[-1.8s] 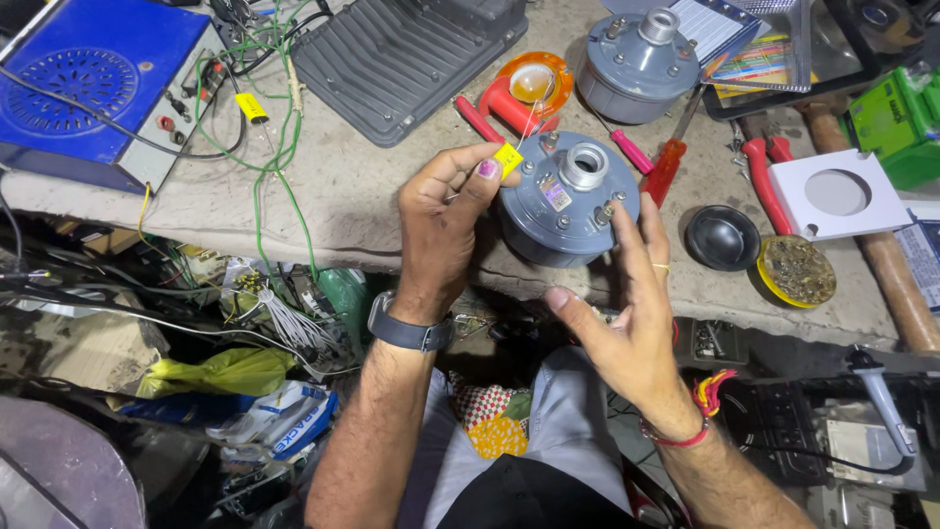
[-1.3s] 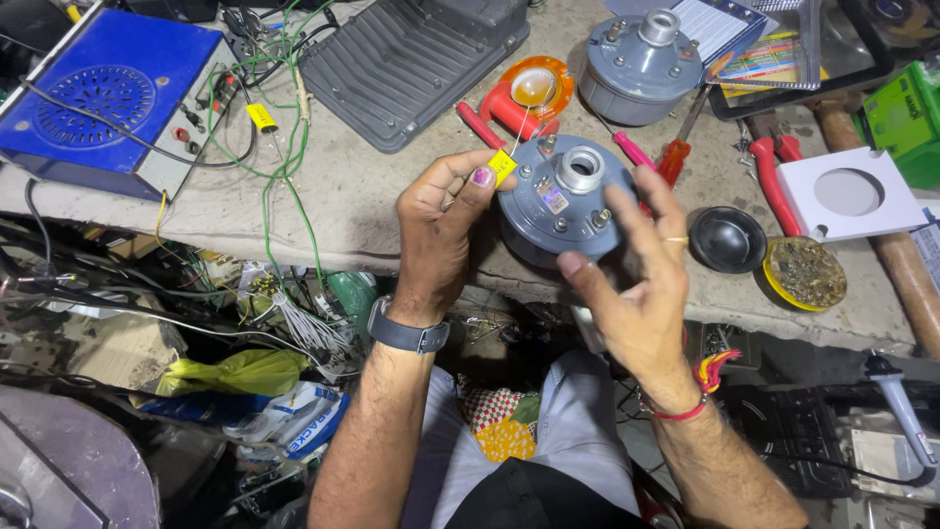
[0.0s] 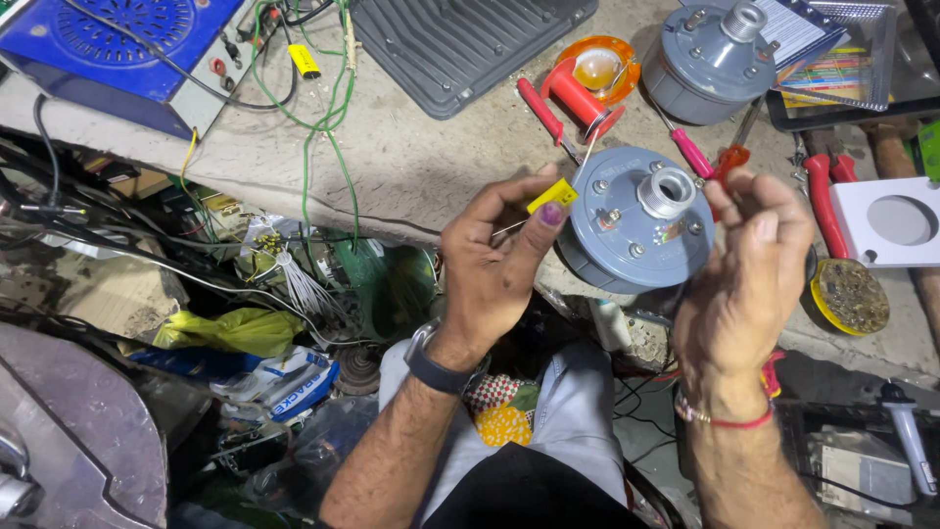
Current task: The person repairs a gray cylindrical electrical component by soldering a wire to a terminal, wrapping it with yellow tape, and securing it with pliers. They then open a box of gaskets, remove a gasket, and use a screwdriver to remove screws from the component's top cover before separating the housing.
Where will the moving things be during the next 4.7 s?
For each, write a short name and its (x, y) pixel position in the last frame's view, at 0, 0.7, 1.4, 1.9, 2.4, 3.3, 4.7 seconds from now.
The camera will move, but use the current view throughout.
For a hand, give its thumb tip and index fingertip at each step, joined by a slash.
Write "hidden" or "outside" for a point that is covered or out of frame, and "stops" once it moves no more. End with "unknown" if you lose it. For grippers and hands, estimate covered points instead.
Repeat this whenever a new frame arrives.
yellow capacitor with wire leads: (552, 197) (531, 276) (558, 270) (566, 262) (568, 268) (590, 263) (528, 315)
left hand: (553, 216)/(547, 185) (535, 294)/(533, 262) (558, 287)/(559, 252) (564, 280)/(556, 247) (565, 283)/(560, 252) (574, 267)/(589, 249) (526, 327)/(525, 300)
right hand: (764, 211)/(747, 178) (703, 212)/(699, 222) (669, 237)/(666, 221) (650, 241)/(649, 224) (671, 254)/(660, 228) (701, 249)/(704, 230) (598, 303)/(597, 279)

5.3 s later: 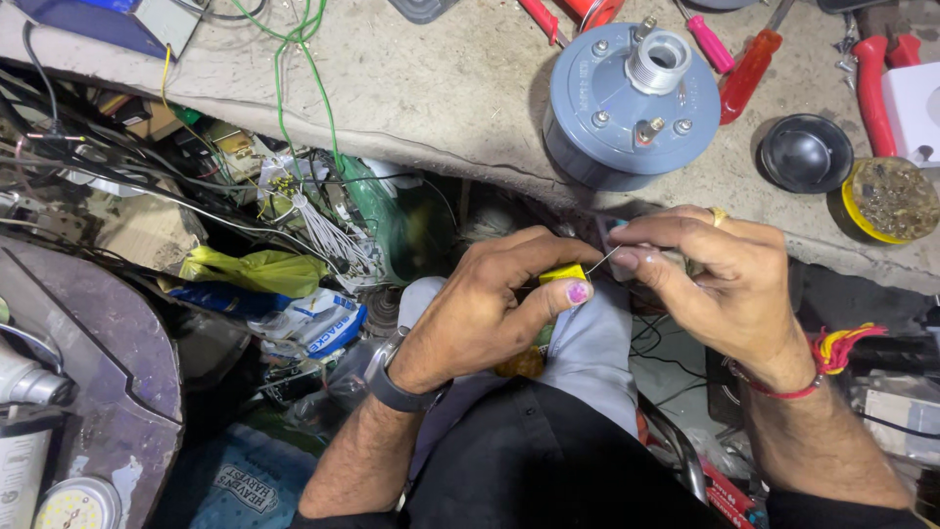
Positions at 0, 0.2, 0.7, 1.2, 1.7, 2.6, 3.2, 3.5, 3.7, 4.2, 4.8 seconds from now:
yellow capacitor with wire leads: (564, 275) (567, 281) (572, 287) (577, 290) (581, 293) (588, 283) (601, 305) (603, 306) (606, 312) (611, 316) (585, 304)
left hand: (585, 294)/(594, 255) (588, 302)/(598, 263) (590, 308)/(599, 270) (591, 312)/(601, 267) (599, 314)/(606, 264) (608, 302)/(601, 261) (613, 320)/(615, 286) (611, 320)/(618, 289) (616, 327)/(621, 295) (622, 334)/(622, 295) (604, 319)/(604, 287)
right hand: (632, 254)/(628, 232) (626, 264)/(633, 236) (622, 270)/(636, 238) (622, 269)/(637, 235) (623, 260)/(642, 238) (678, 277)/(652, 265) (691, 310)/(644, 288) (661, 312)/(636, 293) (660, 308)/(640, 302) (646, 299)/(631, 301) (623, 294)/(614, 286)

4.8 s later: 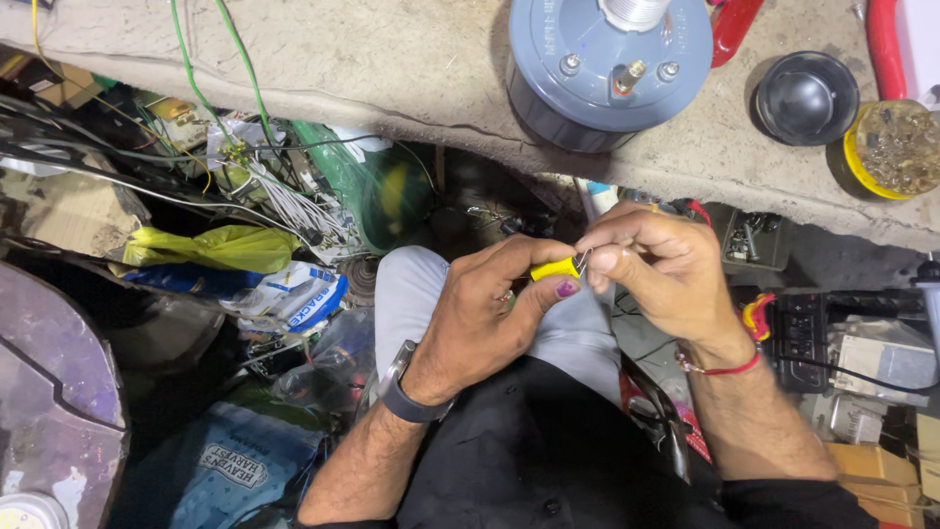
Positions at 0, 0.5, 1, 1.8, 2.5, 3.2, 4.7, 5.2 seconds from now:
yellow capacitor with wire leads: (555, 269) (558, 277) (553, 286) (555, 288) (557, 293) (568, 285) (532, 296) (553, 297)
left hand: (574, 285)/(575, 250) (571, 294)/(573, 258) (557, 305)/(559, 281) (566, 308)/(561, 283) (574, 313)/(564, 287) (561, 300)/(573, 272) (567, 300)/(571, 284) (567, 316)/(578, 280)
right hand: (597, 257)/(588, 249) (602, 277)/(594, 255) (594, 285)/(582, 263) (592, 287)/(589, 270) (591, 292)/(594, 278) (588, 297)/(594, 257) (588, 291)/(590, 276) (595, 287)/(600, 277)

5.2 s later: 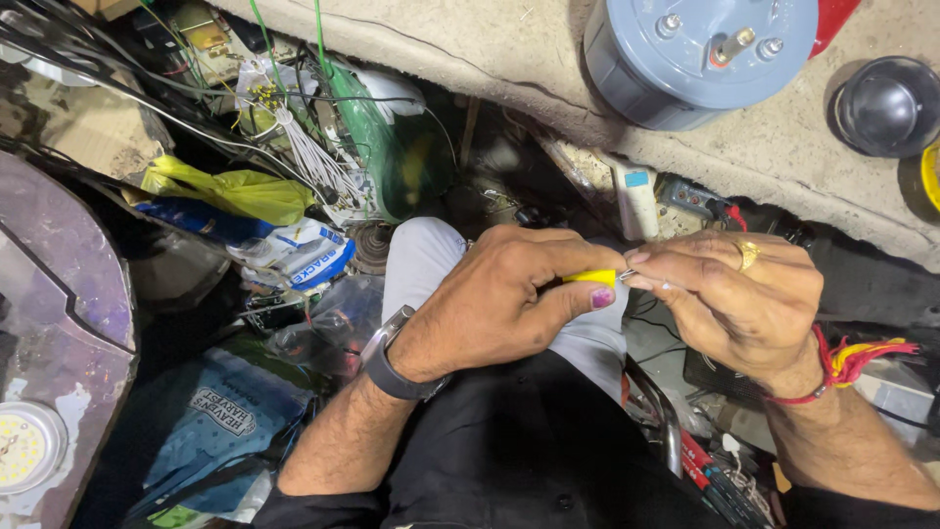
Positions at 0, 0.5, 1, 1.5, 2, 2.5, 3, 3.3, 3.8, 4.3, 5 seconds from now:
yellow capacitor with wire leads: (592, 278) (591, 281) (594, 281) (597, 270) (640, 263) outside outside outside outside (867, 180) (753, 162)
soldering iron with gray-blue handle: hidden hidden hidden hidden outside outside outside outside outside (930, 337) (923, 411)
left hand: (606, 298)/(623, 263) (603, 300)/(612, 276) (603, 296)/(608, 277) (617, 293)/(621, 275) (662, 283)/(665, 256) outside outside outside outside (848, 197)/(854, 158) (753, 177)/(754, 154)
right hand: (635, 274)/(645, 263) (623, 282)/(636, 270) (629, 280)/(638, 268) (632, 288)/(639, 272) (681, 280)/(688, 263) (844, 213)/outside (833, 205)/outside (834, 206)/outside (901, 244)/outside outside/(936, 345) (920, 418)/outside

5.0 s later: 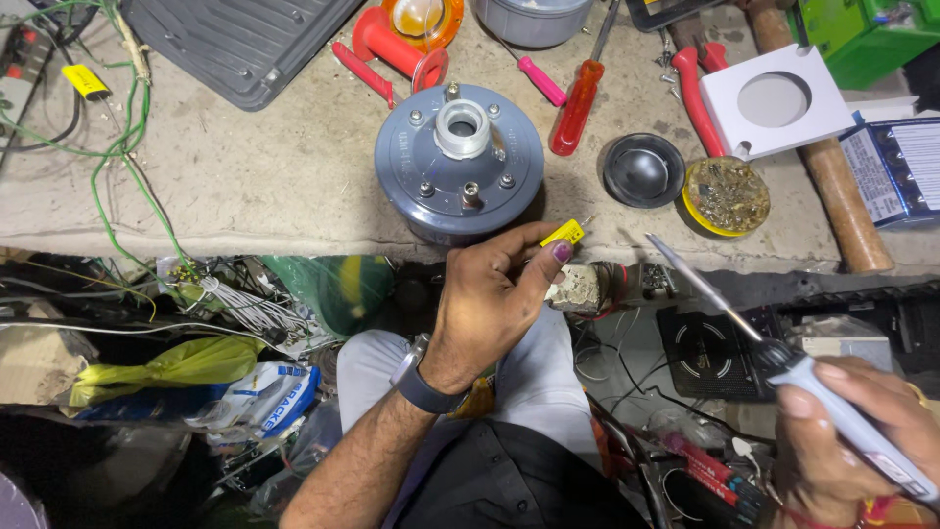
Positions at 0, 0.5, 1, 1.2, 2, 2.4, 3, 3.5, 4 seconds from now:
yellow capacitor with wire leads: (562, 235) (568, 237) (571, 238) (572, 237) (458, 228) (445, 210) (469, 185) (467, 188) (432, 198)
soldering iron with gray-blue handle: (805, 382) (772, 342) (774, 336) (776, 319) (883, 205) outside outside outside outside
left hand: (564, 249)/(565, 227) (566, 256)/(564, 229) (568, 258)/(566, 231) (570, 256)/(563, 230) (458, 240)/(453, 207) (440, 224)/(452, 197) (463, 191)/(472, 194) (456, 193)/(468, 180) (429, 215)/(439, 184)
right hand: (806, 389)/(836, 377) (770, 341)/(779, 325) (785, 343)/(782, 327) (792, 348)/(786, 332) outside/(926, 262) outside outside outside outside

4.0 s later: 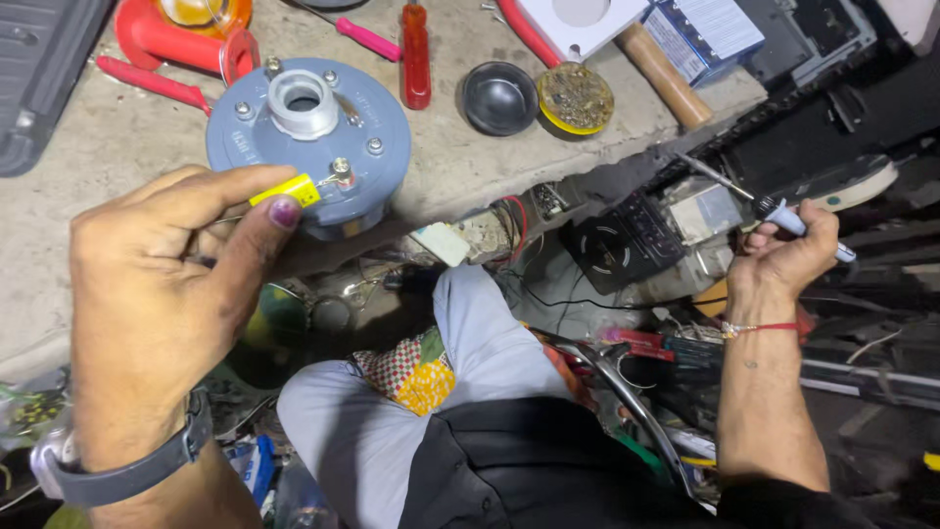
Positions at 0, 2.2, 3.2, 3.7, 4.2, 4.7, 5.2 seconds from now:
yellow capacitor with wire leads: (286, 193) (309, 398) (470, 424) (482, 400) (398, 375) (300, 332) (295, 345)
soldering iron with gray-blue handle: (778, 215) (676, 187) hidden hidden hidden hidden hidden
left hand: (291, 212)/(287, 176) (313, 408)/(322, 386) (465, 433)/(484, 424) (483, 407)/(492, 405) (396, 388)/(407, 359) (300, 347)/(309, 313) (313, 318)/(317, 307)

